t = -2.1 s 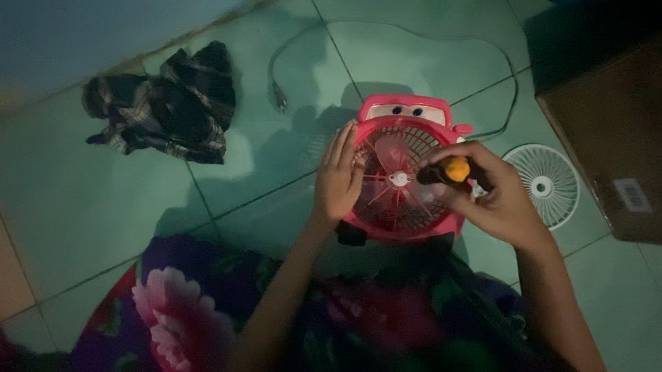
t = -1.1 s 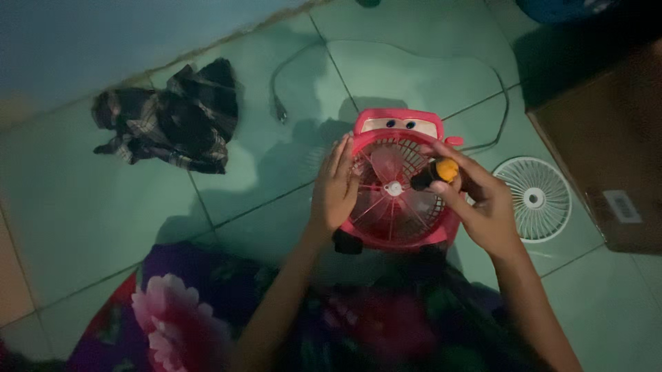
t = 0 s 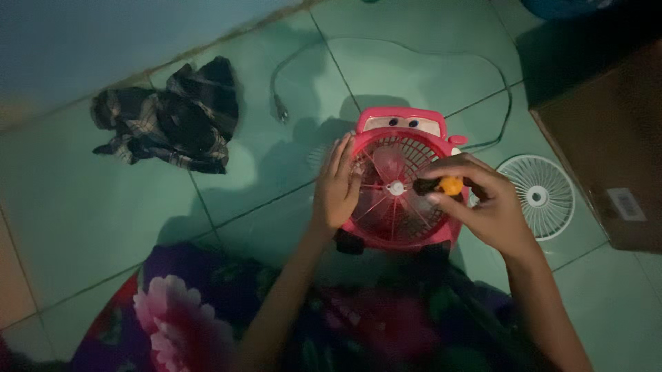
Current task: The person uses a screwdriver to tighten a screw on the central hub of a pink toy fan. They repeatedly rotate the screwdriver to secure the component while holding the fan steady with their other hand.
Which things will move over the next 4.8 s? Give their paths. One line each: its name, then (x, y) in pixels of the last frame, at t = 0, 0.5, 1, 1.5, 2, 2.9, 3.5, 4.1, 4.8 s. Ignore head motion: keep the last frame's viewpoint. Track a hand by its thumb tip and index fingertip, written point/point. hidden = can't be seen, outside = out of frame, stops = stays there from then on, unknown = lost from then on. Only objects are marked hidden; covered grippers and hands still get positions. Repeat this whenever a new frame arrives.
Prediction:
black and orange screwdriver: (435, 186) (432, 181) (434, 190) (439, 174) (451, 179) (437, 183) (433, 186) (454, 179) (440, 181)
right hand: (432, 201)/(431, 174) (438, 194)/(437, 158) (439, 211)/(436, 188) (449, 185)/(452, 151) (491, 172)/(461, 164) (435, 193)/(450, 166) (443, 193)/(434, 176) (448, 182)/(472, 155) (418, 182)/(432, 169)

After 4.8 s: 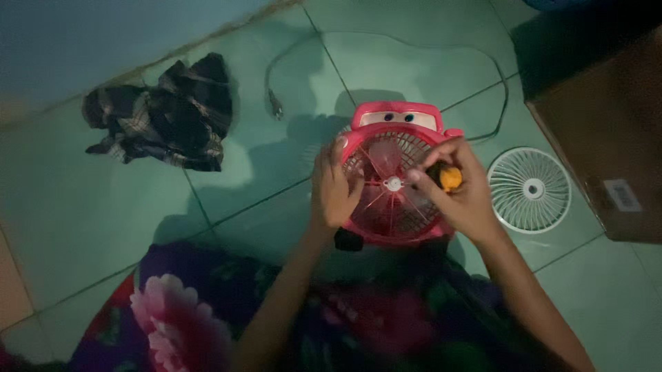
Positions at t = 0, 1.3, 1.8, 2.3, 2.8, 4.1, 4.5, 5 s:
black and orange screwdriver: (441, 176) (452, 164) (446, 177) (453, 167) (445, 179) (485, 172) (530, 172) (577, 181)
tiny metal screw: hidden hidden hidden hidden hidden hidden (446, 177) (481, 169)
left hand: (360, 175)/(341, 138) (360, 179)/(340, 140) (362, 179)/(342, 137) (361, 179)/(344, 140) (361, 179)/(342, 141) (360, 181)/(338, 142) (360, 176)/(344, 140) (338, 160)/(339, 139)
right hand: (418, 177)/(432, 164) (468, 178)/(459, 144) (442, 164)/(439, 159) (459, 174)/(468, 148) (432, 189)/(449, 164) (469, 176)/(483, 157) (554, 163)/(548, 165) (613, 181)/(594, 188)

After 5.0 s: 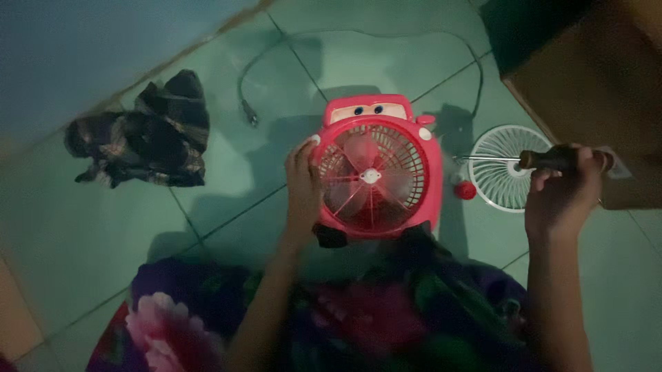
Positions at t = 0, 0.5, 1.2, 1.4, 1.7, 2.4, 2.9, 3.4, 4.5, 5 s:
black and orange screwdriver: (544, 160) (549, 164) (505, 172) (500, 175) (530, 202) (480, 226) (484, 229) stops
tiny metal screw: (456, 157) (457, 160) (424, 180) (425, 184) (416, 193) (417, 197) (419, 200) (424, 219) hidden hidden
left hand: (315, 162)/(315, 141) (342, 167)/(341, 166) (426, 195)/(422, 166) (420, 191)/(419, 180) (411, 199)/(407, 190) (413, 202)/(413, 194) (415, 204)/(415, 192) (421, 223)/(420, 212) (349, 171)/(357, 175) (349, 173)/(354, 179)
right hand: (582, 156)/(566, 165) (589, 157)/(575, 169) (539, 158)/(527, 159) (528, 167)/(512, 173) (554, 179)/(547, 184) (482, 230)/(493, 217) (461, 205)/(464, 194) (424, 225)/(423, 223) (463, 181)/(464, 175) (496, 168)/(488, 178)

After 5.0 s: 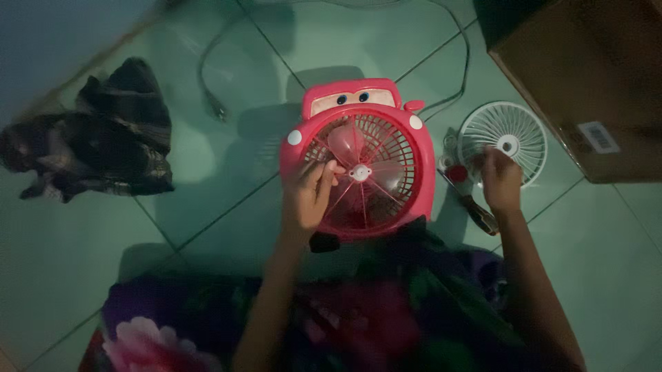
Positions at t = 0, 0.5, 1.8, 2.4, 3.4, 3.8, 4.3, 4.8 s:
black and orange screwdriver: (476, 212) (476, 212) (497, 211) (474, 146) (404, 148) (388, 152) (381, 150) (385, 148)
left hand: (331, 165)/(337, 171) (320, 167)/(335, 179) (302, 186)/(304, 184) (288, 172)/(305, 194) (290, 170)/(305, 183) (303, 175)/(300, 196) (304, 179)/(299, 192) (292, 167)/(299, 191)
right hand: (484, 148)/(476, 157) (524, 177)/(504, 201) (502, 214)/(498, 213) (482, 144)/(484, 138) (389, 148)/(410, 136) (368, 170)/(382, 145) (366, 152)/(383, 132) (372, 147)/(402, 124)

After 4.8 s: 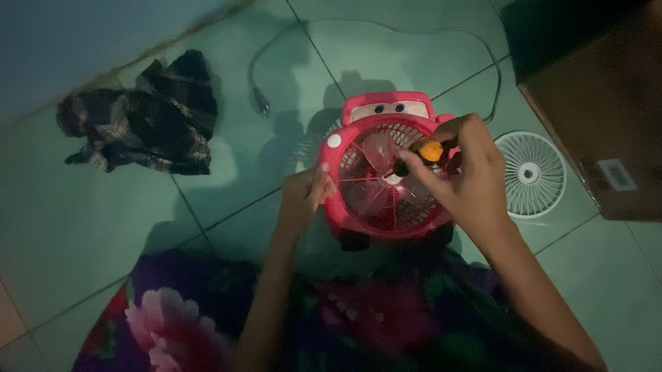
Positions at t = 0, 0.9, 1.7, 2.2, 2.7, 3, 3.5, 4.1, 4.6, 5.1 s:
black and orange screwdriver: (418, 157) (415, 156) (413, 154) (416, 151) (411, 153) (405, 151) (414, 146) (411, 162) (412, 165) (411, 155)
left hand: (323, 169)/(325, 192) (316, 170)/(314, 186) (310, 177)/(305, 179) (337, 172)/(310, 147) (341, 168)/(321, 143) (334, 163)/(318, 140) (340, 161)/(323, 131) (339, 169)/(322, 134) stops
right hand: (406, 155)/(437, 136) (401, 158)/(432, 140) (401, 159)/(427, 138) (405, 152)/(431, 131) (404, 160)/(423, 126) (407, 164)/(413, 129) (427, 154)/(420, 126) (397, 168)/(424, 140) (409, 180)/(421, 150) (426, 171)/(417, 132)

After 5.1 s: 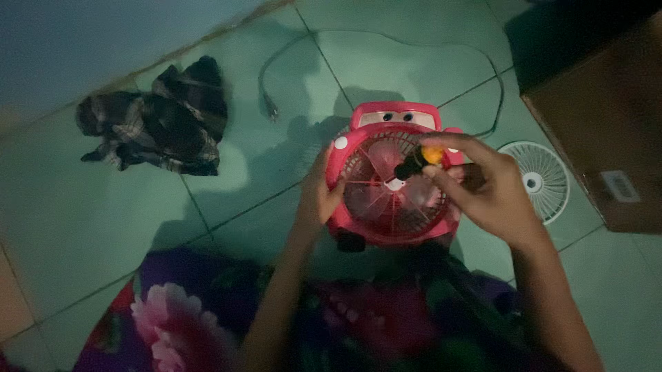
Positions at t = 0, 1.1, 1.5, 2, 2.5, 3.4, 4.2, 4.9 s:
black and orange screwdriver: (417, 161) (413, 182) (409, 166) (410, 179) (408, 181) (413, 176) (406, 172) (411, 163)
right hand: (432, 177)/(424, 139) (407, 196)/(431, 169) (424, 177)/(418, 145) (401, 188)/(413, 177) (408, 197)/(428, 167) (409, 185)/(436, 151) (412, 191)/(407, 166) (414, 176)/(422, 143)

